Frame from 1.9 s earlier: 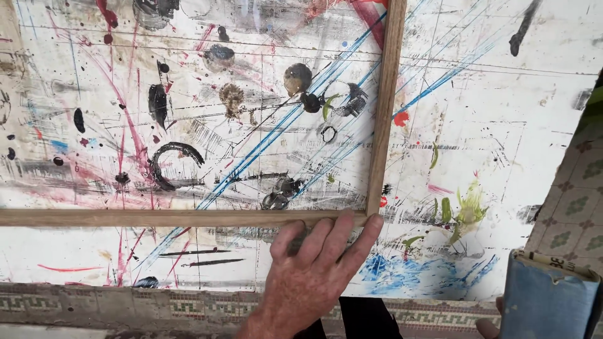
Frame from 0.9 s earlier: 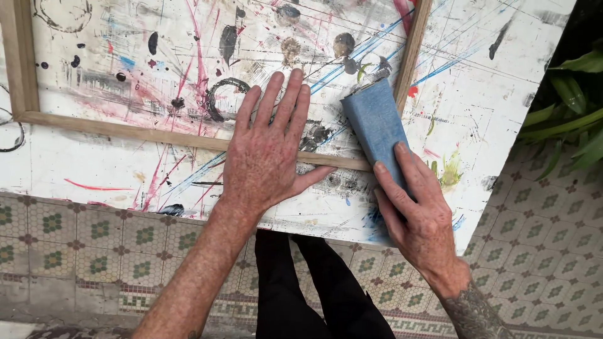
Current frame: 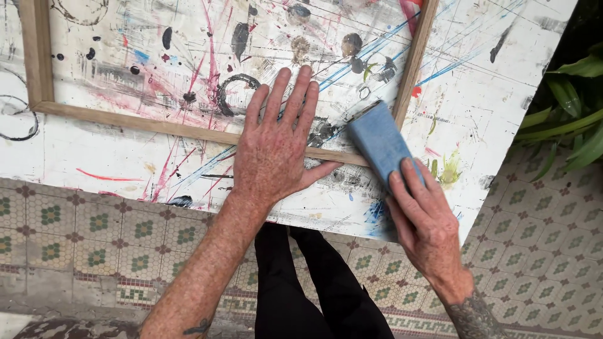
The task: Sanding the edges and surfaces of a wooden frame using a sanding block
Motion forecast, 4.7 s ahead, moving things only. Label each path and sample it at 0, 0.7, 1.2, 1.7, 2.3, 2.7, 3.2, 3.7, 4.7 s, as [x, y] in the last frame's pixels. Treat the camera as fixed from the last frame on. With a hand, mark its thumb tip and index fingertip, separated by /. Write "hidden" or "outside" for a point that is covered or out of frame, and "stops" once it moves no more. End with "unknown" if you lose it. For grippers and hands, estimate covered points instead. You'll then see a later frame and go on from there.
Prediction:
blue sanding block: [394, 168] [388, 143] [405, 138] [401, 158] [407, 143] [376, 142] [400, 133] [404, 156] [380, 144]
right hand: [388, 198]/[390, 171] [388, 182]/[391, 154] [392, 181]/[396, 154] [394, 189]/[394, 163] [394, 179]/[396, 152] [380, 179]/[382, 152] [393, 175]/[395, 148] [394, 186]/[396, 160] [383, 180]/[384, 153]

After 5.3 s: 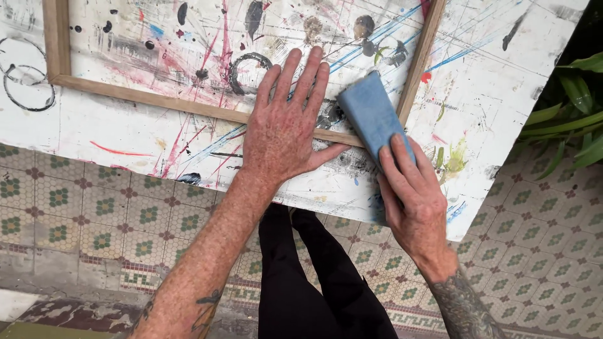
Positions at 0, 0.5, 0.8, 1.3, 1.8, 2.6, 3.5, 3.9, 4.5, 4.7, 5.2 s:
rectangular wooden frame: [219, 113] [216, 115] [216, 113] [218, 112] [215, 114] [220, 114] [217, 112] [224, 115] [233, 114] stops
blue sanding block: [383, 139] [393, 119] [388, 122] [411, 122] [394, 150] [378, 140] [377, 141] [407, 147] [414, 140] [380, 148] [399, 114]
right hand: [386, 170]/[387, 143] [391, 158]/[394, 129] [385, 161]/[391, 132] [392, 160]/[401, 134] [384, 174]/[391, 150] [378, 168]/[384, 143] [381, 167]/[385, 143] [394, 175]/[401, 149] [396, 174]/[407, 146] [382, 177]/[389, 147] [394, 158]/[404, 129]

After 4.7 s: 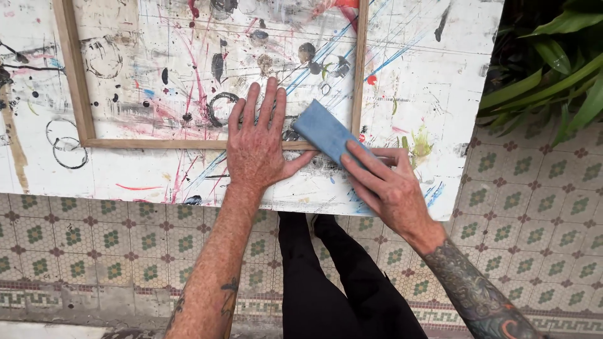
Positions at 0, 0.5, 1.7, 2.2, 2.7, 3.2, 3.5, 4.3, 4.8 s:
blue sanding block: [345, 149] [354, 117] [345, 124] [368, 132] [345, 147] [335, 124] [333, 138] [366, 124] [348, 145]
right hand: [354, 173]/[350, 147] [361, 155]/[359, 129] [349, 157]/[350, 134] [359, 162]/[360, 138] [348, 169]/[347, 147] [342, 152]/[342, 129] [340, 164]/[339, 142] [363, 149]/[365, 127] [355, 171]/[353, 149]

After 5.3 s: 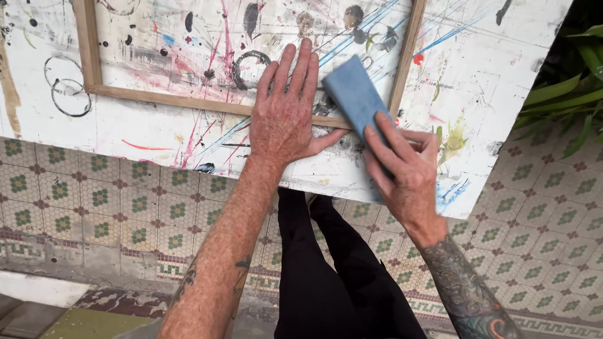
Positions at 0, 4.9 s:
rectangular wooden frame: [234, 108] [299, 93]
blue sanding block: [367, 118] [465, 268]
left hand: [354, 129]/[315, 53] [383, 130]/[388, 121]
right hand: [366, 151]/[369, 127] [505, 267]/[480, 268]

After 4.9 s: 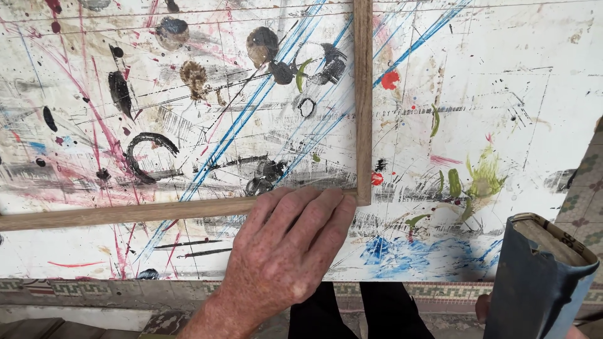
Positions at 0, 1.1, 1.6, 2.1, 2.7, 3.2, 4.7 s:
rectangular wooden frame: [179, 210] [152, 218] [152, 217] [148, 216] [109, 271] [239, 225] [145, 225]
blue sanding block: [537, 287] [484, 204] [484, 204] [484, 204] outside [595, 320] [371, 225]
left hand: [337, 228]/[350, 200] [346, 207]/[341, 192] [347, 206]/[343, 193] [359, 219]/[343, 170] [395, 122]/[395, 39] [210, 247]/[218, 219] [307, 217]/[246, 118]

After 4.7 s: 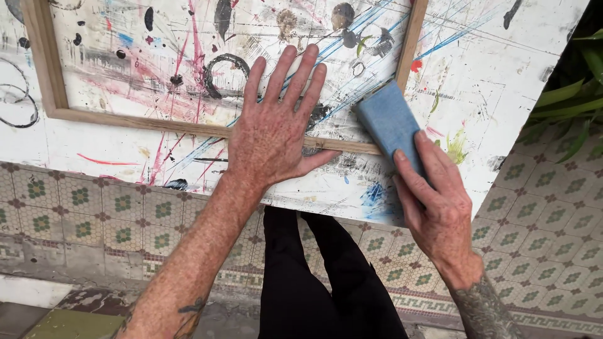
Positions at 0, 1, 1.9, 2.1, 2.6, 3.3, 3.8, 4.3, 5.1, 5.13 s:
blue sanding block: [403, 149] [377, 147] [402, 146] [380, 152] [384, 134] [401, 155] [377, 153] [375, 137] [394, 126] [378, 128]
left hand: [338, 155]/[325, 63] [343, 155]/[329, 60] [342, 155]/[325, 59] [346, 154]/[329, 59] [342, 154]/[328, 59] [342, 155]/[324, 59] [343, 153]/[327, 58] [346, 155]/[328, 60] [340, 151]/[312, 55] [341, 152]/[314, 55]
right hand: [400, 176]/[398, 153] [379, 180]/[372, 156] [395, 173]/[402, 148] [376, 183]/[377, 160] [372, 158]/[376, 134] [394, 178]/[403, 151] [369, 181]/[372, 160] [364, 161]/[369, 138] [380, 145]/[387, 122] [374, 155]/[379, 132]

